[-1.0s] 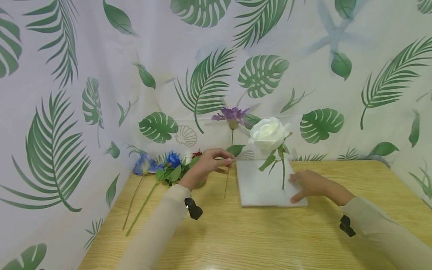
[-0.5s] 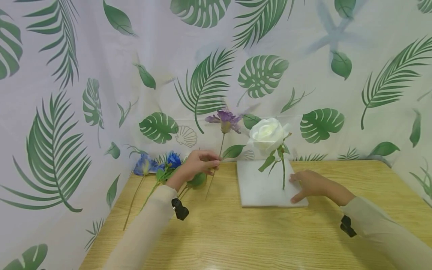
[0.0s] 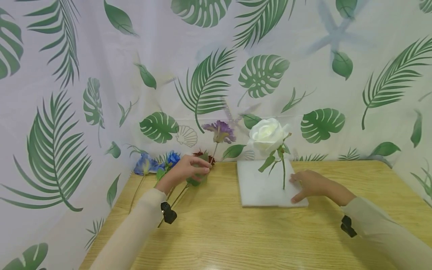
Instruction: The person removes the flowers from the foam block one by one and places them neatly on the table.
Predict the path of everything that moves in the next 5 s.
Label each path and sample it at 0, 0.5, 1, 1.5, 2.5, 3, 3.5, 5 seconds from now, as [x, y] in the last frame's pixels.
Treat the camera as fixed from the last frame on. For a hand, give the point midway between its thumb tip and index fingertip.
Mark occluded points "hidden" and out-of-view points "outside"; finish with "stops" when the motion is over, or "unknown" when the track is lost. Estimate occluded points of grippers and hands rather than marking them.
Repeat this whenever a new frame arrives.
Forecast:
purple artificial flower: [219, 137] [218, 152] [215, 160] [213, 166] [207, 163] [209, 164] [212, 168] [214, 167]
left hand: [218, 166] [212, 176] [210, 183] [209, 188] [204, 186] [205, 187] stops

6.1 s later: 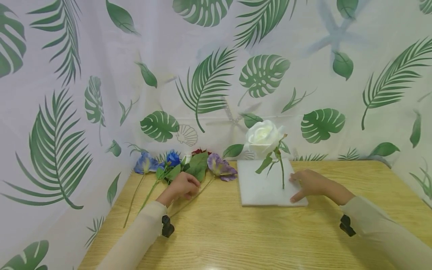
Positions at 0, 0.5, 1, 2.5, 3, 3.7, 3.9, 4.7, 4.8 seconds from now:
large white rose with leafy stem: [271, 149] [271, 149] [271, 149] [271, 149] [276, 144] [274, 136] [276, 134] [273, 121] [273, 120]
left hand: [207, 184] [213, 177] [239, 169] [284, 171] [287, 169] [286, 165] [287, 164] [281, 162] [280, 162]

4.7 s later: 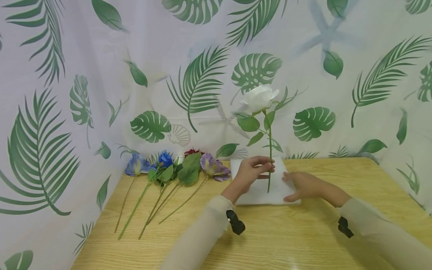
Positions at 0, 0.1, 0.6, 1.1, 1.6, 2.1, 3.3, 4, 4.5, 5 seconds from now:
large white rose with leafy stem: [266, 120] [265, 119] [260, 119] [255, 125] [248, 130] [241, 138] [228, 161] [226, 171] [218, 172] [214, 173]
left hand: [274, 161] [273, 161] [265, 163] [255, 166] [244, 168] [233, 171] [210, 190] [206, 199] stops

